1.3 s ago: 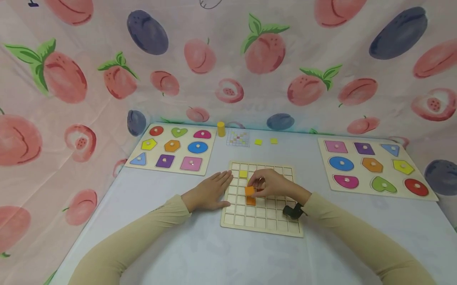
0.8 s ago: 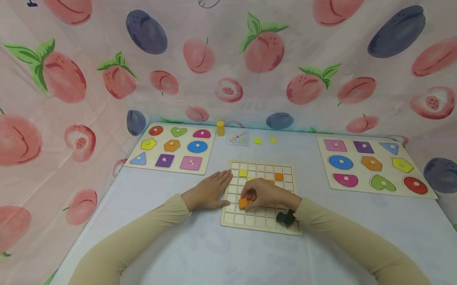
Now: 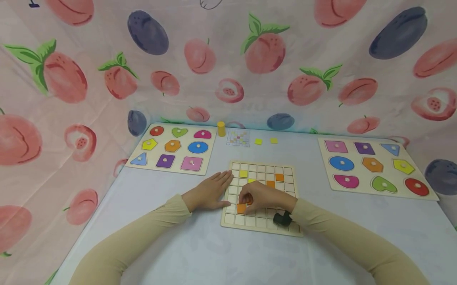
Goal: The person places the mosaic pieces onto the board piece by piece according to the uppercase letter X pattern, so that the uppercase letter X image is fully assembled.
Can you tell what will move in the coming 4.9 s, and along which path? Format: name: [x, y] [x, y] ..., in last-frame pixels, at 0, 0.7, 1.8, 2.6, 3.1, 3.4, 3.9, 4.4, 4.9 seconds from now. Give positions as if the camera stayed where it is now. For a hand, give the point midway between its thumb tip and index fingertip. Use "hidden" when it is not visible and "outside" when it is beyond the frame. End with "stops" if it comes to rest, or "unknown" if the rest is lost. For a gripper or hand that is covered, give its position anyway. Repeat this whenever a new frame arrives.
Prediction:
right hand: [243, 209] [243, 207] [254, 190] [268, 146] [275, 134] [276, 135] [276, 138] [274, 142] [274, 144]

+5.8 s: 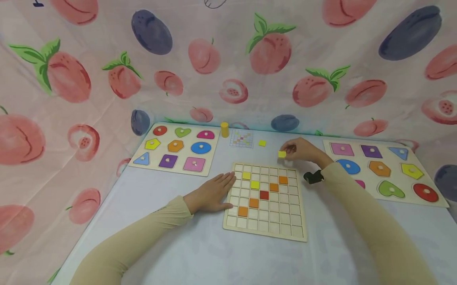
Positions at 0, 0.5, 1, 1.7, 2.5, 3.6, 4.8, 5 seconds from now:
yellow square mosaic tile: [281, 154] [280, 175] [278, 192] [275, 205] stops
right hand: [283, 155] [281, 175] [279, 193] [276, 206] [277, 197] [266, 139] [264, 145] [263, 147]

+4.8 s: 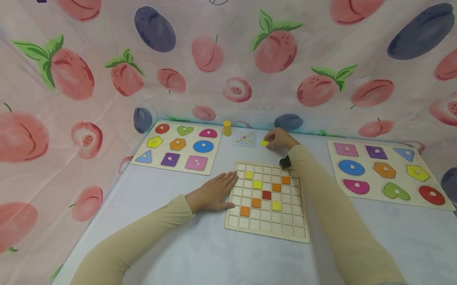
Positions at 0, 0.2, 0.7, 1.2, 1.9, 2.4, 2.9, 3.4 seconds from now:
yellow square mosaic tile: [264, 143] [264, 147] [264, 147] [269, 152] [277, 187] [285, 209] [288, 217] [288, 218]
right hand: [267, 144] [266, 147] [267, 149] [271, 153] [279, 189] [287, 211] [290, 218] [290, 217]

